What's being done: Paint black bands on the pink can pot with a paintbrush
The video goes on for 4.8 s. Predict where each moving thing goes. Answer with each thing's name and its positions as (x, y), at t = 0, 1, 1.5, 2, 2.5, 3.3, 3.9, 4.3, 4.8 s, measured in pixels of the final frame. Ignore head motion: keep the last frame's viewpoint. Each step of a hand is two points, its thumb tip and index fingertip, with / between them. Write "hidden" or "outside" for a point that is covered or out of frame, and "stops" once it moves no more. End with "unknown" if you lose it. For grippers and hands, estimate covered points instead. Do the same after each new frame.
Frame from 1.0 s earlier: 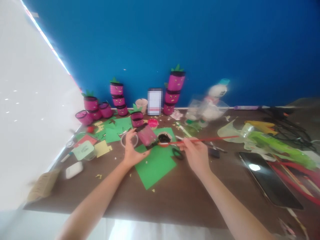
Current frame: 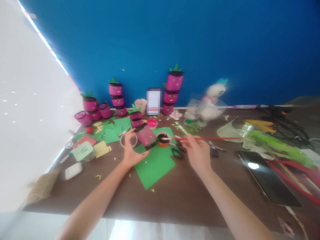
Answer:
pink can pot with black bands: (146, 136) (145, 135) (147, 137) (148, 138) (147, 137) (147, 137) (147, 137) (147, 137) (159, 150)
long red paintbrush: (199, 139) (211, 146) (191, 138) (191, 138) (192, 139) (192, 137) (191, 138) (205, 138) (178, 152)
left hand: (148, 149)/(135, 134) (147, 147)/(133, 131) (149, 150)/(134, 131) (149, 151)/(134, 131) (149, 151)/(134, 131) (149, 151)/(134, 131) (149, 151)/(134, 132) (149, 151)/(134, 132) (154, 164)/(148, 144)
right hand: (188, 134)/(187, 138) (187, 140)/(184, 140) (188, 136)/(186, 138) (188, 136)/(185, 139) (187, 137)/(184, 140) (189, 135)/(187, 138) (190, 135)/(187, 138) (195, 135)/(191, 135) (172, 162)/(176, 147)

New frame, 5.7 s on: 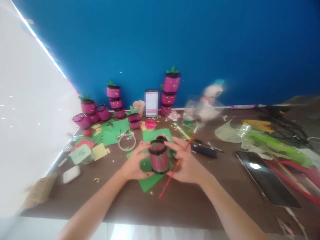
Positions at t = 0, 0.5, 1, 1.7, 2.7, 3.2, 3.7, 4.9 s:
pink can pot with black bands: (159, 157) (160, 158) (159, 158) (147, 143) (142, 137) (143, 139) stops
long red paintbrush: (179, 161) (179, 159) (178, 160) (182, 158) (203, 152) (193, 142) stops
left hand: (153, 171)/(150, 153) (153, 172)/(150, 153) (153, 172)/(153, 158) (148, 156)/(138, 142) (145, 150)/(130, 132) (146, 152)/(131, 133) stops
right hand: (165, 169)/(176, 166) (167, 165)/(176, 166) (169, 164)/(173, 166) (167, 161)/(174, 159) (181, 143)/(176, 145) (191, 138)/(184, 144) (190, 138)/(184, 144) (188, 136)/(183, 143)

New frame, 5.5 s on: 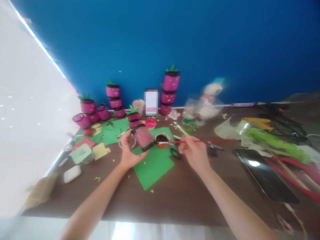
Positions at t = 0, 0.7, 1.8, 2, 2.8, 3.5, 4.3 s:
pink can pot with black bands: (143, 138) (141, 136) (145, 145) (145, 145) (146, 146) (145, 144) (138, 136)
long red paintbrush: (194, 141) (209, 146) (199, 160) (206, 159) (207, 157) (206, 157) (194, 154)
left hand: (146, 151)/(129, 133) (137, 143)/(129, 129) (136, 149)/(140, 131) (136, 149)/(140, 130) (137, 151)/(139, 130) (136, 149)/(139, 131) (131, 138)/(134, 133)
right hand: (187, 135)/(183, 141) (186, 138)/(184, 142) (182, 155)/(177, 153) (186, 155)/(179, 153) (192, 153)/(182, 153) (190, 154)/(181, 154) (172, 144)/(171, 147)

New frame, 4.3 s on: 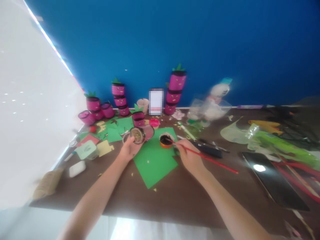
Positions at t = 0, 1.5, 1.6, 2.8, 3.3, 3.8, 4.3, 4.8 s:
pink can pot with black bands: (142, 135) (145, 136) (145, 136) (146, 137) (150, 142) (150, 143) (147, 138) (144, 134)
long red paintbrush: (200, 155) (199, 160) (198, 160) (206, 154) (209, 151) (209, 151) (209, 155) (191, 181)
left hand: (135, 137)/(138, 131) (139, 139)/(139, 130) (139, 139)/(139, 130) (141, 139)/(139, 130) (143, 144)/(143, 132) (143, 144)/(143, 132) (137, 138)/(142, 132) (134, 135)/(141, 130)
right hand: (177, 144)/(175, 147) (181, 153)/(178, 150) (181, 153)/(178, 149) (189, 151)/(184, 151) (193, 149)/(186, 149) (194, 151)/(187, 151) (194, 152)/(187, 152) (171, 166)/(167, 161)

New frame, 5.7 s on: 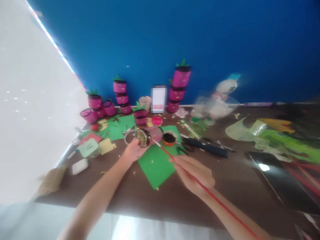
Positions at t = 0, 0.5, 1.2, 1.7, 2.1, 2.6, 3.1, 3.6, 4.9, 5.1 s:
pink can pot with black bands: (149, 137) (148, 134) (150, 138) (151, 139) (146, 131) (146, 135) (116, 122) (127, 111) (176, 113) (176, 113)
long red paintbrush: (199, 184) (198, 184) (204, 166) (209, 165) (207, 164) (206, 163) (195, 160) (198, 165) (193, 152) (193, 152)
left hand: (140, 139)/(144, 133) (140, 136)/(145, 131) (142, 138)/(146, 132) (142, 139)/(147, 134) (146, 143)/(131, 126) (147, 147)/(138, 135) (120, 129)/(112, 116) (132, 120)/(129, 108) (173, 123)/(184, 112) (171, 125)/(183, 114)
right hand: (177, 164)/(174, 160) (176, 165)/(171, 163) (179, 158)/(178, 160) (184, 157)/(182, 160) unknown

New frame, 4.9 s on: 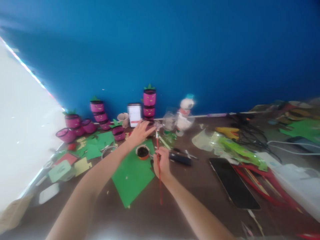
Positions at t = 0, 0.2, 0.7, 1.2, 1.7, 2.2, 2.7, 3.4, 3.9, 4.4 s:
long red paintbrush: (159, 163) (159, 164) (159, 164) (160, 167) (161, 171) (158, 163) (149, 156) (147, 146) (134, 149) (131, 145)
small orange cup of black paint: (142, 153) (142, 153) (142, 153) (142, 153) (142, 153) (142, 153) (141, 153) (143, 151) (129, 149) (120, 147)
left hand: (147, 136)/(155, 127) (145, 138)/(154, 128) (142, 136)/(151, 130) (138, 139)/(137, 126) (106, 149)/(120, 140) (99, 148)/(112, 140) (102, 148)/(115, 141) (98, 154)/(111, 145) (84, 160)/(98, 149) (76, 165)/(88, 153)
right hand: (156, 154)/(155, 151) (155, 155)/(155, 151) (155, 155)/(154, 151) (155, 155)/(155, 151) (154, 155)/(152, 151) (153, 154)/(148, 148) (145, 157)/(140, 150) (141, 157)/(142, 139) (128, 154)/(129, 138) (125, 149)/(124, 136)

